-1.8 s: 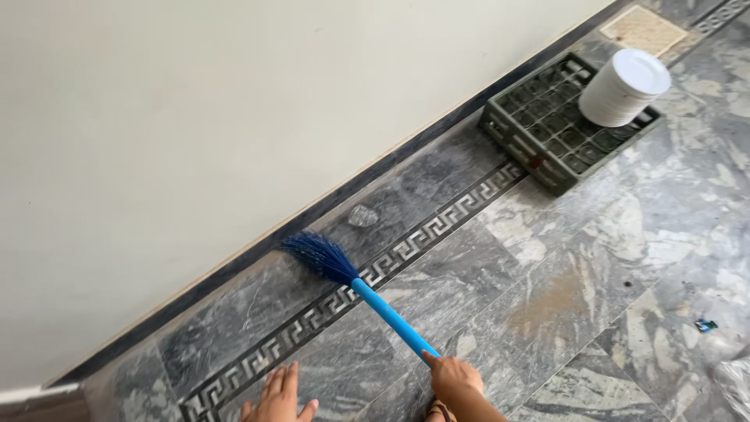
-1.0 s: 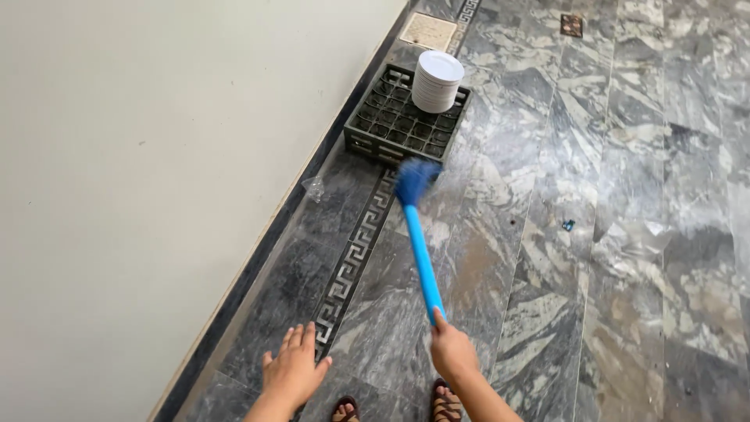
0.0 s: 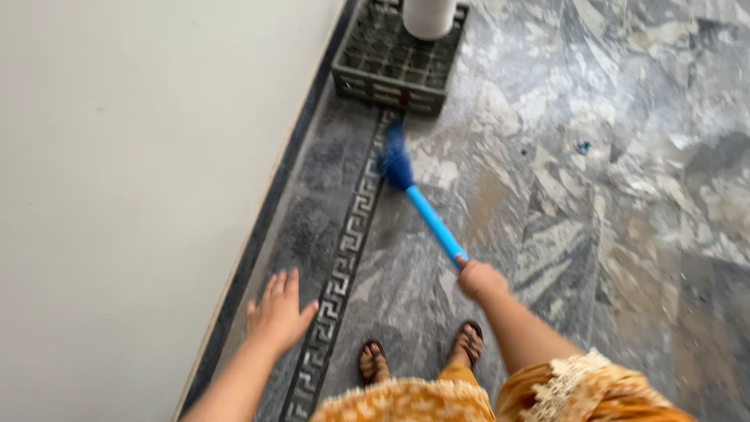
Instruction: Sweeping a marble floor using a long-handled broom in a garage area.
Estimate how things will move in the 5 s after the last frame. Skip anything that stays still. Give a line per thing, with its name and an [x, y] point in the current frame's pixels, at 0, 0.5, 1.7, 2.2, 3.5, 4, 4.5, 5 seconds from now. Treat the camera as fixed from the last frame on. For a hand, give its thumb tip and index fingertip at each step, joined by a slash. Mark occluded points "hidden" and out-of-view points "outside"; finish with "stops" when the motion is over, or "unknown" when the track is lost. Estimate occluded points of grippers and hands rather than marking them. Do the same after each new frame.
blue broom: [422, 205] [514, 223] [546, 183] [477, 278] [437, 181] [570, 115] [606, 139] [614, 231]
left hand: [315, 306]/[292, 270] [362, 306]/[345, 263] [405, 241]/[392, 202] [398, 212]/[394, 175] [376, 154]/[371, 120] [430, 91]/[425, 62] [494, 31]/[515, 13] [552, 13]/[581, 7]
right hand: [460, 266]/[468, 269] [568, 323]/[562, 297] [596, 255]/[590, 237] [582, 355]/[552, 338] [508, 219]/[486, 213] [615, 165]/[608, 171] [547, 210]/[552, 218] [505, 206]/[501, 212]

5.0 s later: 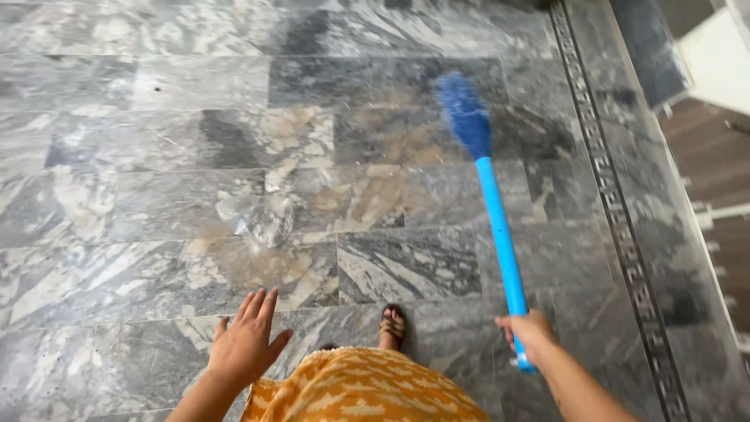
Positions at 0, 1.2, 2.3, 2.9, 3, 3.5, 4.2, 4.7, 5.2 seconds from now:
blue broom: [496, 213] [315, 279] [477, 184] [316, 198] [300, 188] [376, 114] [335, 156] [248, 118] [390, 90]
left hand: [292, 334]/[272, 291] [217, 340]/[200, 299] [223, 216]/[208, 181] [237, 194]/[222, 164] [235, 187]/[220, 157] [226, 151]/[213, 121] [200, 133]/[189, 104] [199, 120]/[189, 91] [196, 102]/[183, 70]
right hand: [496, 320]/[506, 325] [349, 365]/[356, 360] [452, 230]/[455, 230] [336, 269]/[346, 267] [326, 251]/[332, 251] [383, 189]/[389, 187] [344, 216]/[351, 216] [287, 174]/[296, 171] [378, 139]/[382, 141]

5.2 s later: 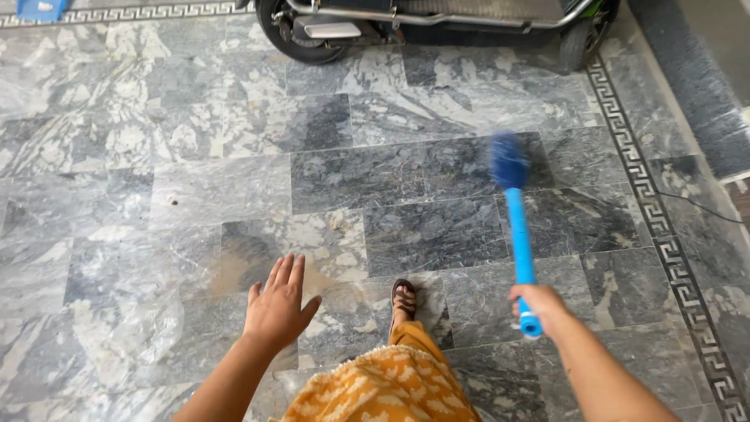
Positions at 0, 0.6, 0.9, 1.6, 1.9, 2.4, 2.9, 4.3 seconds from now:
blue broom: [519, 232] [397, 274] [350, 280] [508, 228] [459, 247] [355, 239] [416, 181] [320, 164]
left hand: [318, 302]/[298, 258] [327, 285]/[304, 245] [328, 282]/[304, 242] [323, 266]/[301, 226] [315, 266]/[293, 227] [297, 254]/[273, 220] [283, 231]/[259, 199] [296, 189]/[267, 165]
right hand: [511, 296]/[513, 295] [435, 370]/[443, 365] [408, 343]/[412, 340] [495, 281]/[497, 285] [459, 308]/[463, 311] [399, 301]/[403, 299] [437, 241]/[441, 244] [384, 205]/[387, 203]

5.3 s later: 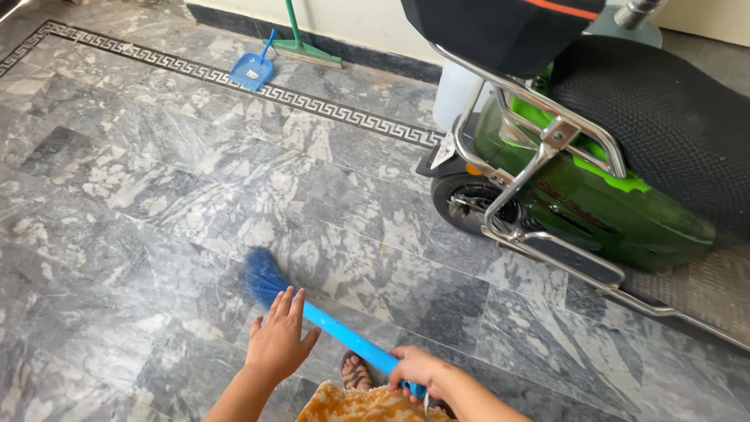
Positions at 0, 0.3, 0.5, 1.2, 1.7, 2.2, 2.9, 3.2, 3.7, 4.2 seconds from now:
blue broom: [334, 328] [359, 269] [420, 262] [323, 296] [385, 217] [378, 243] [323, 263] [397, 206] [426, 220] [326, 236]
left hand: [316, 333]/[299, 291] [301, 324]/[285, 283] [301, 319]/[285, 279] [315, 290]/[293, 258] [316, 282]/[295, 251] [313, 265]/[293, 235] [304, 253]/[286, 225] [299, 240]/[282, 212] [294, 235]/[278, 208] [296, 227]/[278, 203]
right hand: [390, 387]/[384, 361] [404, 351]/[409, 312] [425, 340]/[443, 304] [371, 350]/[362, 328] [415, 289]/[422, 285] [411, 313]/[412, 310] [389, 310]/[393, 307] [417, 269]/[424, 267] [427, 283]/[431, 284] [365, 292]/[375, 294]

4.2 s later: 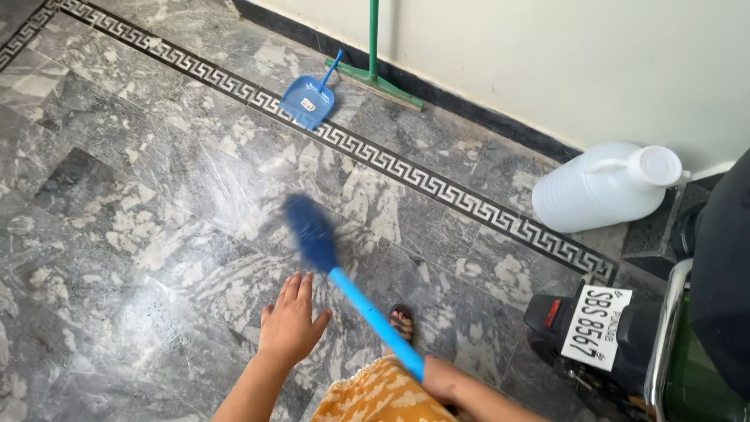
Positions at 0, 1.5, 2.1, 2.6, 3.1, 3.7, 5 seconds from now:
blue broom: [357, 299] [439, 251] [539, 234] [489, 267] [454, 284] [461, 298] [472, 259]
left hand: [328, 313]/[306, 274] [318, 286]/[306, 245] [326, 268]/[323, 229] [336, 268]/[330, 228] [343, 267]/[338, 227] [346, 260]/[341, 222] outside
right hand: [402, 384]/[412, 382] [448, 310]/[444, 313] [537, 242]/[532, 249] [446, 281]/[448, 284] [427, 313]/[430, 315] [470, 389]/[478, 375] [465, 293]/[466, 297]

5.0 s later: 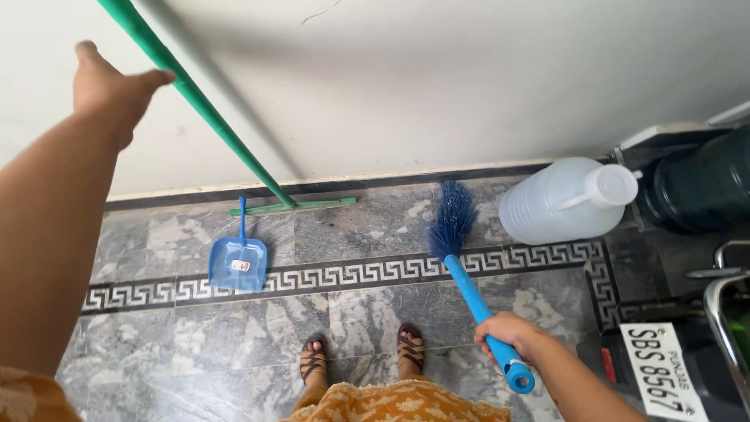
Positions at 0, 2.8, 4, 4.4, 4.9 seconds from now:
blue broom: [471, 293] [349, 349] [383, 284] [361, 280] [302, 337]
green floor squeegee: [193, 96] hidden [348, 101] stops
right hand: [477, 338]/[480, 341] [426, 372]/[410, 349] [476, 353]/[465, 337] [423, 329]/[419, 311] [383, 348]/[371, 327]

